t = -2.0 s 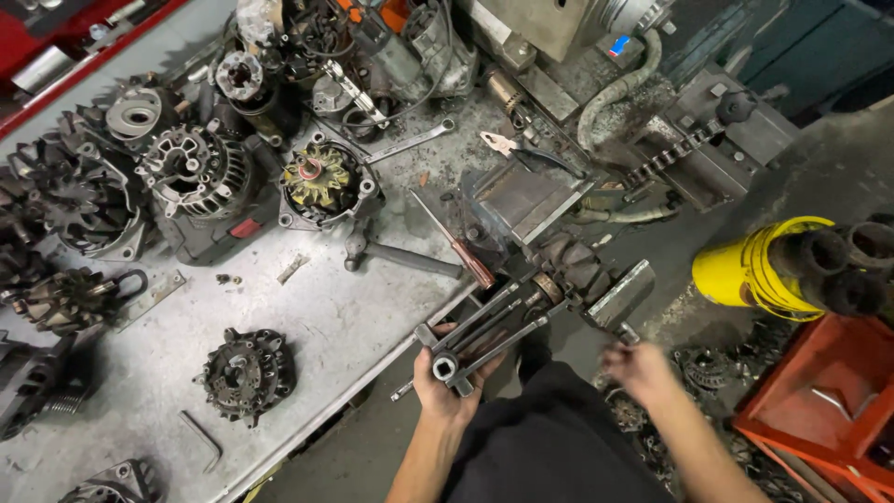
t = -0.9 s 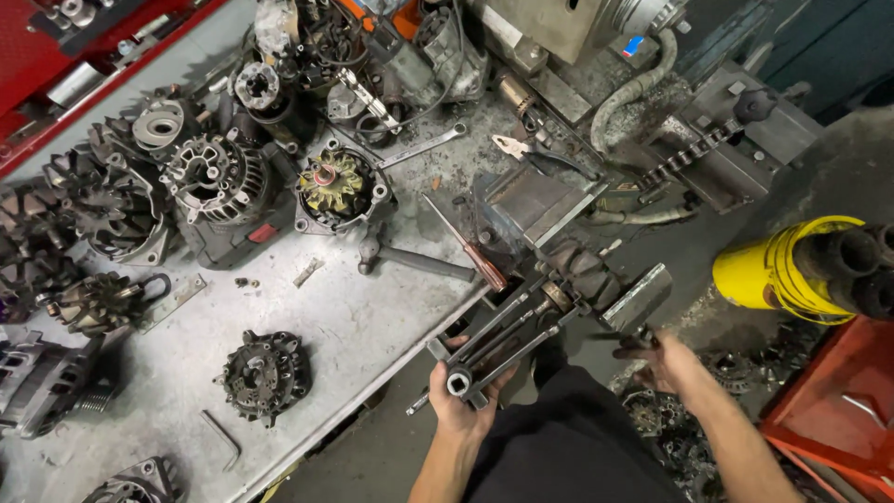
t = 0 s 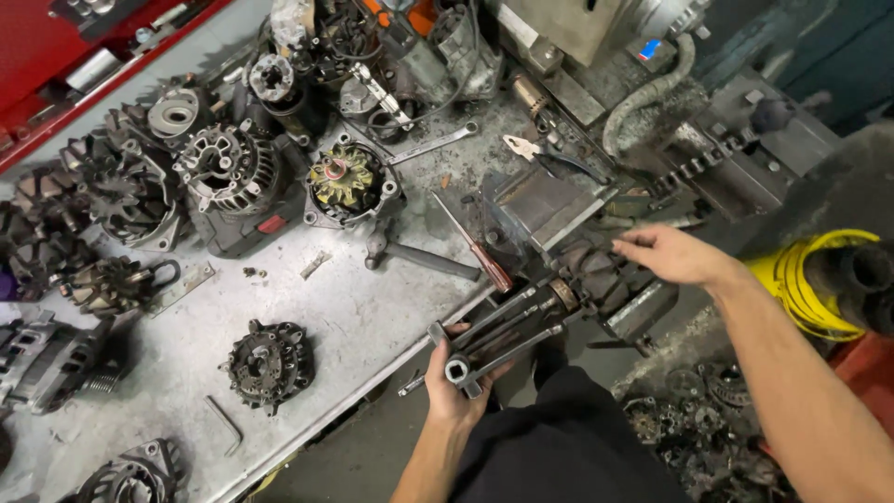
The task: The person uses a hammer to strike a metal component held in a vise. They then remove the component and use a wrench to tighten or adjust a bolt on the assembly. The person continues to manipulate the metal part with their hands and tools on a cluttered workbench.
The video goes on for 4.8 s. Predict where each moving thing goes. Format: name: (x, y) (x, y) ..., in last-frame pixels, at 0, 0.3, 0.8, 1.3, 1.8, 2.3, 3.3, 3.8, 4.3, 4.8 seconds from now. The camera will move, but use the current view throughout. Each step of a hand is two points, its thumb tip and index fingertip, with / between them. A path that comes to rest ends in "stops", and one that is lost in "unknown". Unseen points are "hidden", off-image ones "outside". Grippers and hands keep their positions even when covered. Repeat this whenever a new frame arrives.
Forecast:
metal gear puller: (489, 344) (488, 339) (498, 351) (493, 346) (492, 348) (467, 379) (324, 419) (331, 426) (324, 422) (298, 416)
dark claw-pole alternator rotor: (588, 277) (588, 277) (588, 277) (585, 287) (577, 280) (543, 307) (335, 337) (339, 337) (352, 332) (346, 323)
chrome socket: (457, 370) (462, 365) (481, 392) (475, 375) (481, 372) (457, 409) (352, 442) (363, 448) (350, 439) (336, 421)
left hand: (442, 338)/(465, 325) (446, 339)/(466, 320) (464, 363)/(475, 338) (457, 355)/(465, 336) (455, 357)/(466, 339) (424, 395)/(436, 371) (274, 466)/(295, 433) (286, 471)/(299, 446) (276, 464)/(294, 437) (250, 443)/(265, 437)
right hand: (620, 249)/(619, 249) (625, 249)/(618, 250) (633, 241)/(631, 229) (597, 333)/(552, 244) (605, 321)/(561, 242) (568, 349)/(527, 258) (375, 350)/(317, 313) (378, 351)/(321, 309) (387, 342)/(330, 307) (378, 343)/(336, 296)

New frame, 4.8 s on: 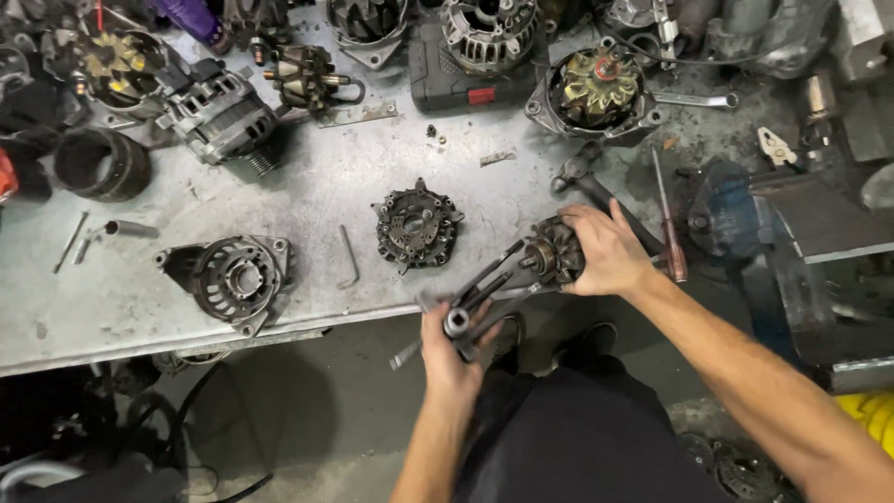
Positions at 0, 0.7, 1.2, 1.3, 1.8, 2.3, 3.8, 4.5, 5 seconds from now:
metal gear puller: (472, 303) (455, 168) (477, 178) (480, 184) stops
dark claw-pole alternator rotor: (556, 251) (577, 264) (778, 394) (820, 388) (867, 375) (828, 369) (833, 369) (855, 367) (852, 373)
chrome socket: (457, 323) (547, 220) stops
vise handle bar: (757, 418) (757, 418) (757, 418) (757, 418) (757, 418) hidden (724, 446) (760, 439) outside
left hand: (442, 301)/(447, 303) (449, 125)/(441, 144) (460, 155)/(429, 166) (470, 159)/(447, 170) (841, 357)/(800, 377) (793, 363)/(775, 396) (798, 363)/(778, 398) (826, 384)/(805, 372) (826, 389)/(808, 370)
right hand: (565, 287)/(565, 222) (564, 305)/(604, 237) (777, 420)/(836, 356) (828, 431)/(884, 349) (893, 438)/outside outside (752, 500)/(749, 470) (755, 474)/(771, 434) outside

